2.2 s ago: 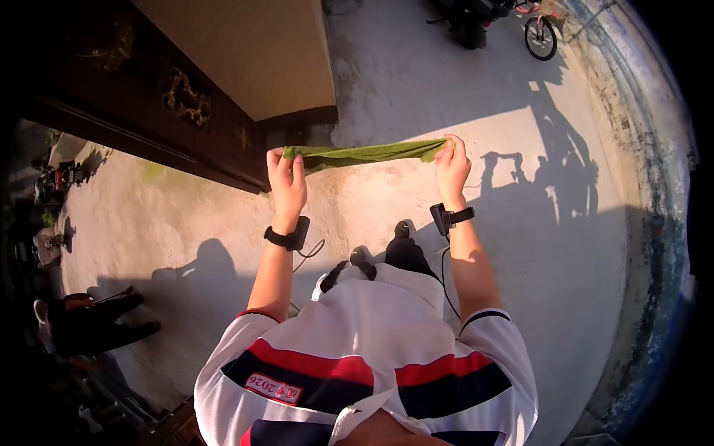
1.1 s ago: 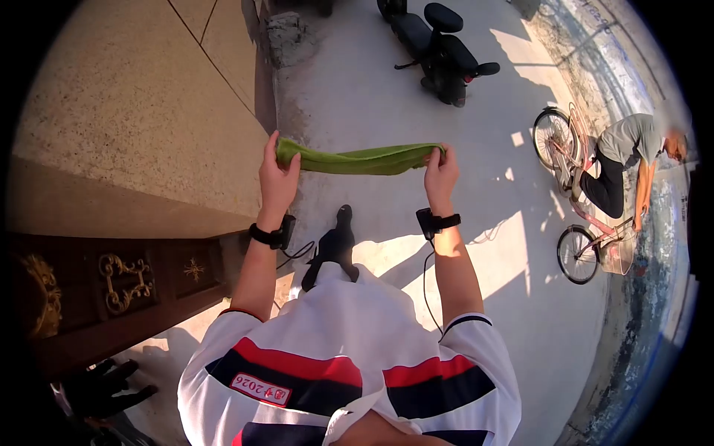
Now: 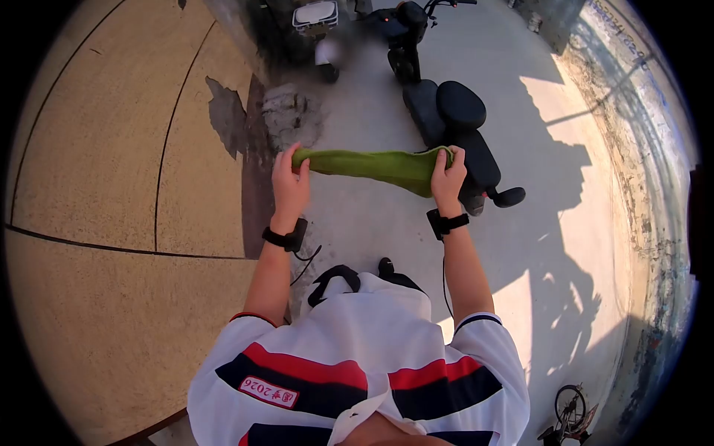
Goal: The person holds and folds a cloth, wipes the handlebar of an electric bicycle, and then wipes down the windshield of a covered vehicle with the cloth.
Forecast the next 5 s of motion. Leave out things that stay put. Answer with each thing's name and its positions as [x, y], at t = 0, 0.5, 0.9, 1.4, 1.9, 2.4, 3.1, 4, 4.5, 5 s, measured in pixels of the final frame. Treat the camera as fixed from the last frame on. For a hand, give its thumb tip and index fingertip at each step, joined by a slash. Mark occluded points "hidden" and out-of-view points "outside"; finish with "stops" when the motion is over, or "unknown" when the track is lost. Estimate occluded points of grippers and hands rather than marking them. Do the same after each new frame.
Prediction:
green cloth: [375, 166] [388, 82] [383, 30] [379, 11] [376, 15] stops
left hand: [306, 161]/[299, 143] [333, 70]/[330, 62] [337, 33]/[334, 31] [342, 19]/[338, 11] [367, 20]/[355, 7] [377, 23]/[370, 17] [378, 25]/[370, 20] [378, 27]/[370, 22] [374, 29]/[369, 18] [361, 19]/[358, 17]
right hand: [442, 150]/[446, 148] [444, 89]/[447, 79] [430, 31]/[433, 28] [416, 9]/[417, 9] [388, 8]/[391, 3] [389, 9]/[387, 6] [387, 11]/[381, 7] [387, 12]/[388, 8] stops

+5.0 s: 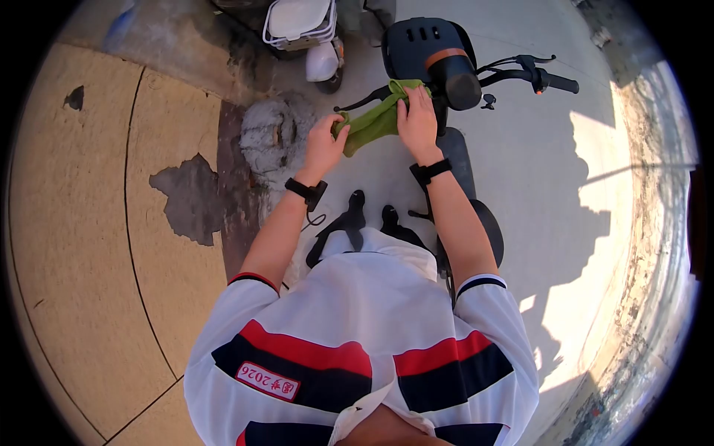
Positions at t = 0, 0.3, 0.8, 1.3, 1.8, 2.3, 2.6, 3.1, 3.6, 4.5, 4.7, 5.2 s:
green cloth: [376, 122] [370, 112] [394, 104] [402, 99] [400, 101] [393, 94] [387, 101] [390, 101] [388, 100] [383, 114] [378, 114] [388, 108]
left hand: [346, 127]/[340, 119] [332, 100]/[321, 85] [362, 115]/[358, 98] [383, 126]/[389, 93] [385, 127]/[388, 94] [386, 127]/[378, 103] [374, 128]/[359, 110] [379, 128]/[365, 95] [378, 130]/[378, 98] [344, 144]/[338, 138] [348, 144]/[336, 137] [373, 128]/[373, 108]
right hand: [400, 101]/[407, 86] [421, 89]/[425, 82] [433, 96]/[438, 90] [420, 87]/[433, 84] [412, 86]/[423, 83] [394, 106]/[391, 83] [403, 86]/[414, 74] [404, 84]/[410, 81] [399, 89]/[404, 79] [406, 91]/[414, 83] [400, 97]/[405, 88] [402, 102]/[409, 89]

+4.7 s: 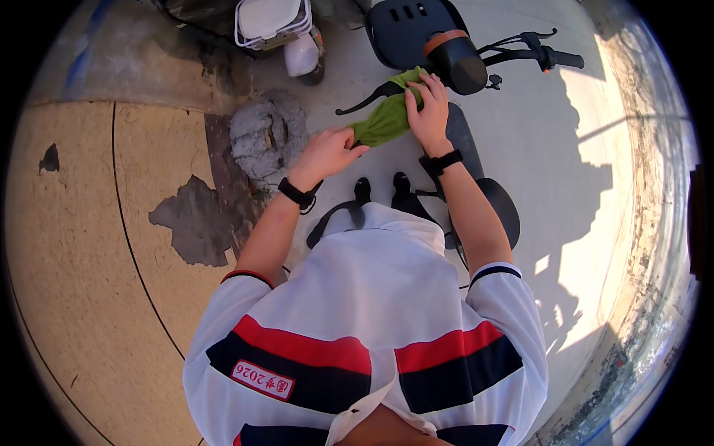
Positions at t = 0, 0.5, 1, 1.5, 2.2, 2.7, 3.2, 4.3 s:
green cloth: [387, 115] [397, 108] [409, 119] [401, 116] [412, 114] [402, 112] [399, 114] [380, 122]
left hand: [360, 152]/[346, 145] [384, 131]/[382, 110] [392, 150]/[379, 139] [373, 108]/[374, 101] [397, 129]/[390, 95] [395, 130]/[389, 94] [389, 136]/[384, 100] [344, 125]/[349, 114]
right hand: [407, 93]/[412, 82] [411, 99]/[417, 84] [440, 83]/[437, 79] [443, 89]/[436, 77] [435, 82]/[428, 73] [416, 88]/[408, 78] [412, 89]/[408, 78] [421, 85]/[423, 77]

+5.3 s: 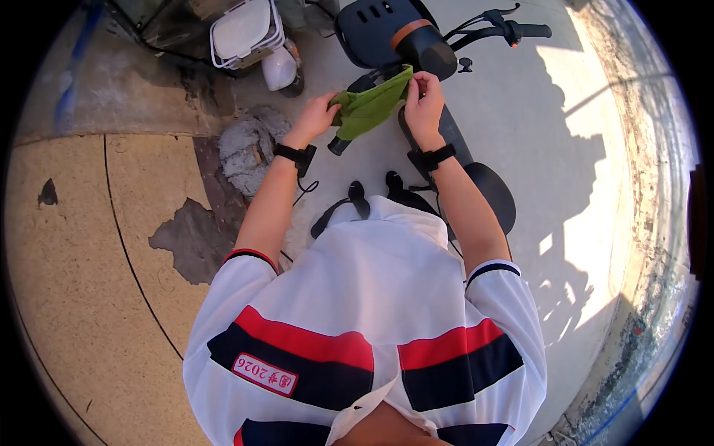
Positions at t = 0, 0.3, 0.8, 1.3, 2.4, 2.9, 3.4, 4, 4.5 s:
green cloth: [371, 106] [369, 103] [367, 104] [373, 100] [360, 103] [352, 106] [348, 114] [319, 139] [336, 129]
left hand: [341, 106]/[340, 90] [333, 118]/[333, 101] [344, 98]/[351, 83] [341, 106]/[339, 104] [345, 100]/[339, 92] [327, 115]/[328, 109] [320, 117]/[323, 109] [293, 135]/[295, 127] [292, 137]/[287, 132]
right hand: [410, 81]/[414, 77] [405, 68]/[408, 64] [388, 79]/[388, 72] [402, 70]/[400, 67] [366, 91]/[363, 82] [359, 103]/[355, 95] [361, 114]/[357, 105] [341, 139]/[339, 133] [387, 109]/[390, 103]

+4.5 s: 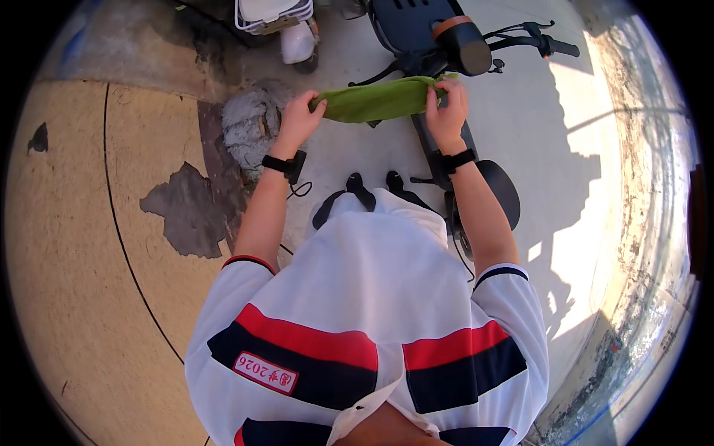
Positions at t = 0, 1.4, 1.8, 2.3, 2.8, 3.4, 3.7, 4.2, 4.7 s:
green cloth: [376, 100] [405, 92] [406, 90] [407, 85] [412, 86] [411, 95] [413, 106] [405, 102] [399, 81]
left hand: [325, 102]/[319, 97] [367, 103]/[361, 94] [402, 116]/[384, 93] [399, 105]/[380, 95] [391, 116]/[399, 97] [383, 127]/[382, 117] [390, 129]/[386, 122] [381, 123]/[381, 115] [371, 97]/[371, 89]
right hand: [431, 90]/[437, 84] [438, 64]/[444, 58] [425, 70]/[430, 56] [420, 65]/[423, 48] [425, 64]/[422, 47] [434, 72]/[431, 58] [429, 86]/[421, 73] [420, 86]/[412, 68] [408, 78]/[409, 50]

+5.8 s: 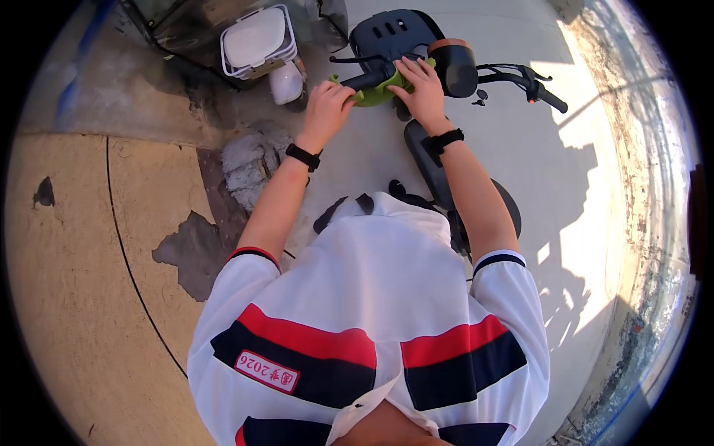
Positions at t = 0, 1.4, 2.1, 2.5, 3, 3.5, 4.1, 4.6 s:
green cloth: [379, 91] [433, 80] [430, 75] [431, 76] [434, 81] [431, 79] [437, 83] [436, 84]
left hand: [352, 102]/[351, 94] [391, 69]/[390, 63] [396, 73]/[389, 66] stops
right hand: [394, 86]/[398, 63] [444, 73]/[465, 56] [441, 61]/[453, 42] [441, 72]/[464, 57] [442, 98]/[461, 82] [439, 99]/[448, 78] [446, 108]/[464, 88] [446, 117]/[458, 92]

